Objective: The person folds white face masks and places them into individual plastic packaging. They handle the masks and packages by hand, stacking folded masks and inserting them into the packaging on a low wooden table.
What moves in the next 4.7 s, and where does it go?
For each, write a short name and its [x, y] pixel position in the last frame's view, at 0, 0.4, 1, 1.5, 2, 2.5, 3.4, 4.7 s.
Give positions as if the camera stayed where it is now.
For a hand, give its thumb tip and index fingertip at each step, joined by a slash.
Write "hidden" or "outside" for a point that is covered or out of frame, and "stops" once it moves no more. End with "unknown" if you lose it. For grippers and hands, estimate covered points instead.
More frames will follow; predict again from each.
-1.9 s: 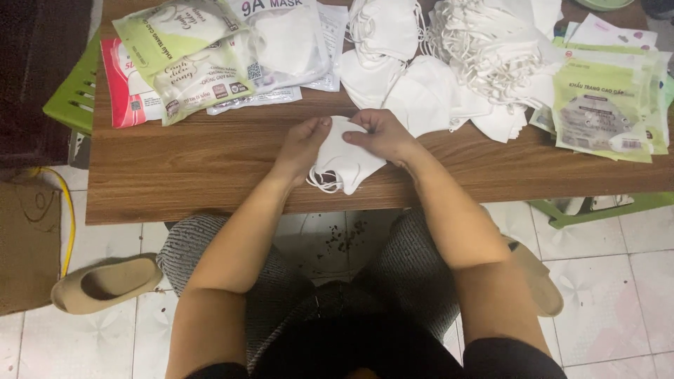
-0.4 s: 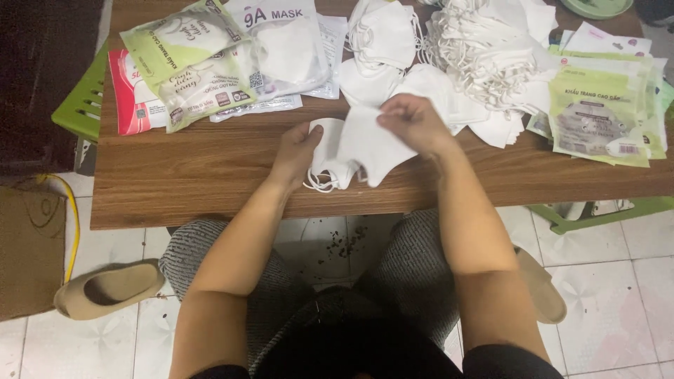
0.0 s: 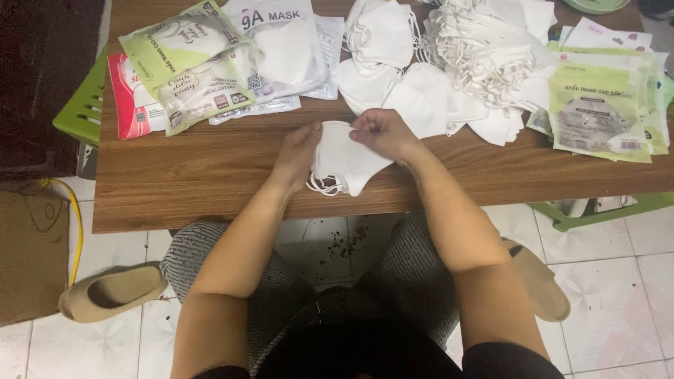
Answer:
white folded face mask: [420, 100] [420, 100] [406, 112] [401, 117] [376, 143] [346, 160] [350, 156] hidden
white folded face mask: hidden hidden hidden hidden hidden [420, 95] [420, 95] [355, 143]
left hand: [324, 126]/[331, 126] [331, 138]/[331, 126] [328, 144]/[336, 133] [326, 140]/[332, 131] [330, 132]/[332, 129] [338, 136]/[341, 140] [334, 135]/[335, 138] [325, 122]/[332, 126]
right hand: [350, 137]/[351, 131] [345, 138]/[349, 122] [406, 111]/[411, 94] [415, 104]/[417, 94] [379, 122]/[378, 111] [346, 134]/[342, 127] [357, 125]/[352, 116] [366, 122]/[365, 117]

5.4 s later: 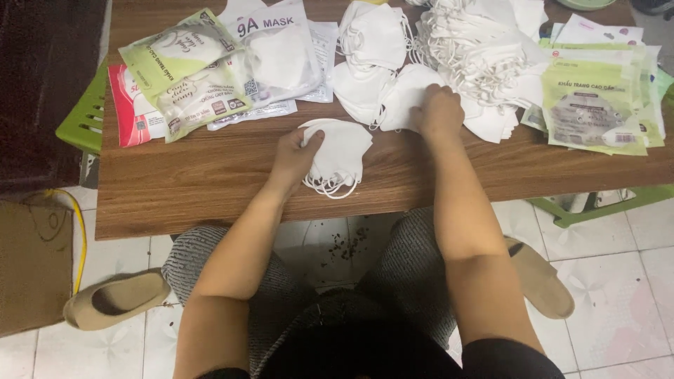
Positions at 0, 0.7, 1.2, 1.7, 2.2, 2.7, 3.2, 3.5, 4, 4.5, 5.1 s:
stack of white face masks: [336, 156] [338, 159] [341, 163] [327, 159] [328, 156] [327, 157] [337, 166] [342, 167] [328, 140] [331, 145] [335, 145]
white folded face mask: [406, 98] [408, 100] [346, 146] hidden hidden hidden hidden hidden hidden hidden hidden
left hand: [326, 133]/[331, 137] [329, 137]/[333, 140] [317, 119]/[326, 132] [316, 137]/[308, 122] [306, 112]/[317, 130] [291, 116]/[311, 130] [337, 139]/[337, 130] [360, 171]/[337, 136] [315, 124]/[330, 125] [320, 119]/[338, 118] [317, 121]/[337, 118]
right hand: [416, 109]/[426, 94] [430, 98]/[430, 94] [368, 117]/[365, 115] [354, 171]/[337, 126] [331, 164]/[330, 148] [333, 158]/[336, 151] [338, 184]/[336, 161] [340, 184]/[341, 166] [346, 130]/[347, 108] [360, 133]/[351, 122] [357, 136]/[357, 111]

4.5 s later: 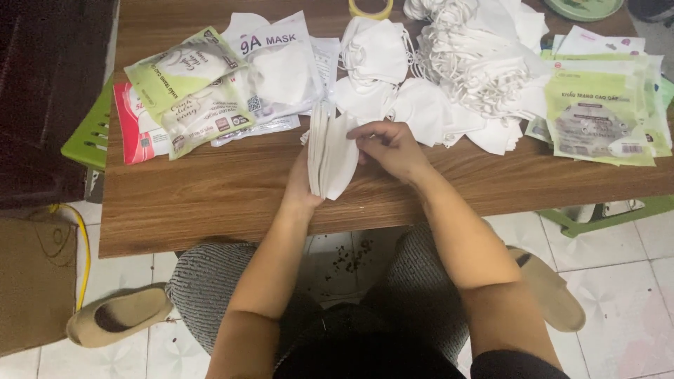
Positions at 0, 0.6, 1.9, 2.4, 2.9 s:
right hand: [358, 141]/[349, 131] [355, 144]/[355, 119] [353, 145]/[354, 109] [342, 149]/[342, 127] [349, 139]/[344, 125]

